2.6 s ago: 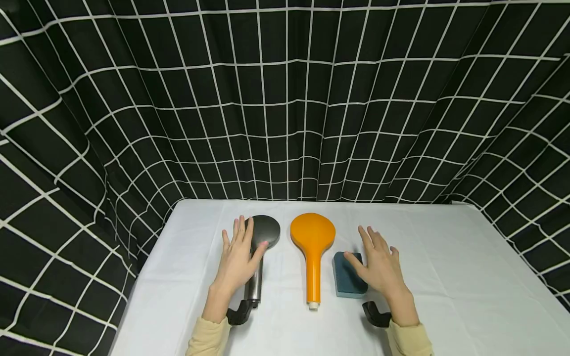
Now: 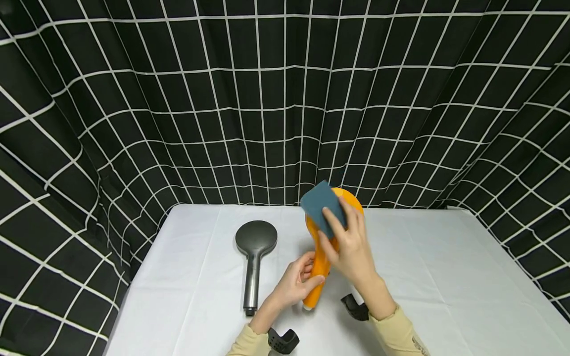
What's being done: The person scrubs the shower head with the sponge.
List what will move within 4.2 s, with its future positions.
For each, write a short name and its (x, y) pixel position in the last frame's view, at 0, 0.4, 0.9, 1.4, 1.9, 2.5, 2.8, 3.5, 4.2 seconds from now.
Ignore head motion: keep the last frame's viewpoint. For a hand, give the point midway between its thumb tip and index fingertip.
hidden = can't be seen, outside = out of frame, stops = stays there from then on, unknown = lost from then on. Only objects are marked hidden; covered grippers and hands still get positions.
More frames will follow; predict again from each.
orange shower head: (325, 242) (327, 242) (330, 240) (327, 238) (325, 239) (323, 237) (320, 233) (317, 231) (315, 231)
blue sponge: (324, 209) (342, 192) (309, 212) (306, 223) (347, 197) (359, 193) (344, 204) (306, 231) (308, 230)
left hand: (331, 268) (331, 266) (328, 265) (327, 264) (328, 265) (327, 265) (323, 260) stops
right hand: (330, 221) (342, 202) (317, 222) (315, 231) (347, 207) (355, 205) unknown

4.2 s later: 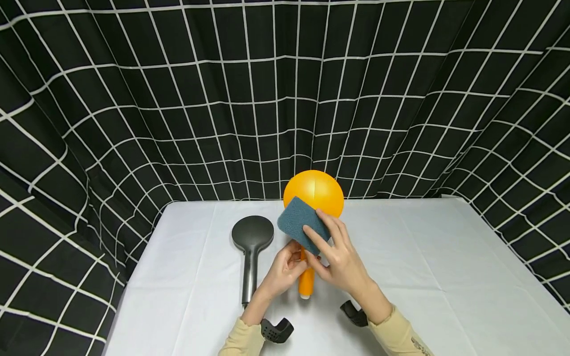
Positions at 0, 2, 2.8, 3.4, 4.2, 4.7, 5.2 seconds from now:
blue sponge: (304, 224) (329, 227) (359, 208) (360, 218) (368, 208) (373, 193) (344, 199)
left hand: (318, 251) (314, 255) (314, 257) (309, 247) stops
right hand: (318, 233) (340, 239) (368, 218) (375, 220) (379, 210) (383, 196) (357, 206)

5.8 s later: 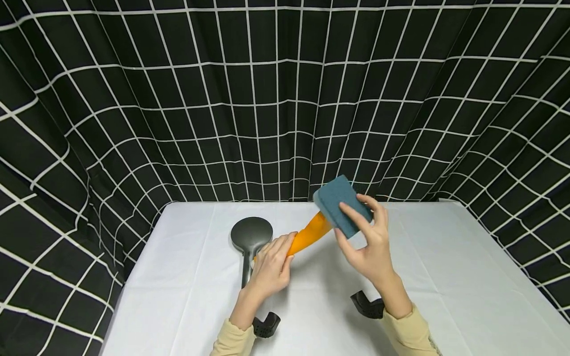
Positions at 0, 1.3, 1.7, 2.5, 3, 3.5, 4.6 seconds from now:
blue sponge: (343, 207) hidden (368, 195) (313, 218) (349, 191) (344, 188) (324, 221)
left hand: (300, 245) (296, 245) (299, 244) (314, 250) (316, 255) (315, 254) (309, 251)

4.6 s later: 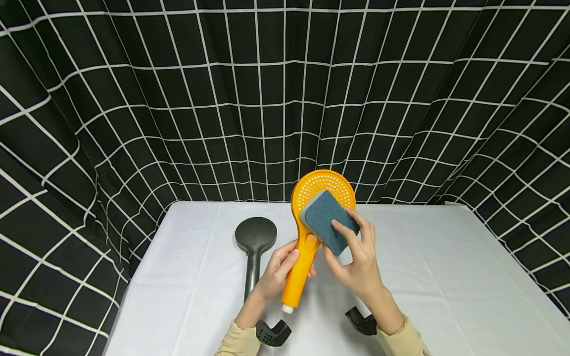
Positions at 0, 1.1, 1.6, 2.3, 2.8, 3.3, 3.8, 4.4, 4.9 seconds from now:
orange shower head: (313, 231) hidden hidden (303, 224) (299, 222) (300, 222) (302, 226) (300, 224) (298, 222)
blue sponge: (330, 222) (290, 271) (290, 258) (303, 259) (317, 244) (292, 286) (311, 241) (311, 238) (303, 256)
right hand: (339, 229) (300, 283) (299, 273) (312, 274) (323, 261) (305, 294) (318, 257) (316, 256) (311, 273)

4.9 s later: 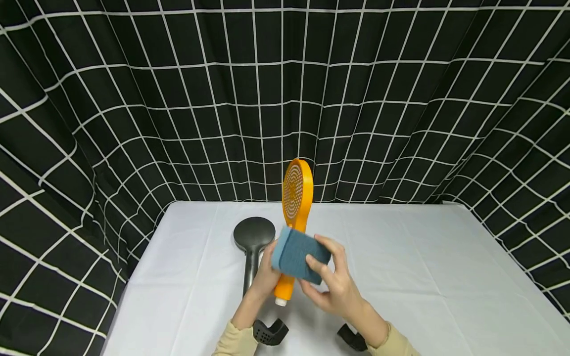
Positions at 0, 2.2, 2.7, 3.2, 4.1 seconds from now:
blue sponge: (301, 255) (284, 296) (289, 262) (304, 224) (298, 254)
right hand: (309, 272) (296, 299) (298, 276) (307, 242) (306, 267)

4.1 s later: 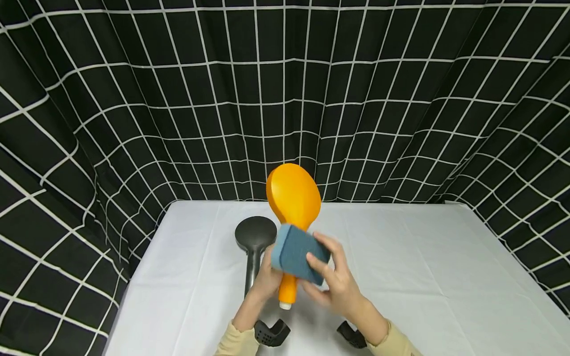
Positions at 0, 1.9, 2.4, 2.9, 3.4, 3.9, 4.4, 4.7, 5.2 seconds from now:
blue sponge: (300, 254) (304, 223) (290, 270) (285, 297) (301, 247) (319, 226) (290, 301) (319, 229) (297, 277)
right hand: (308, 268) (308, 242) (301, 276) (299, 296) (311, 259) (324, 242) (307, 298) (325, 247) (312, 281)

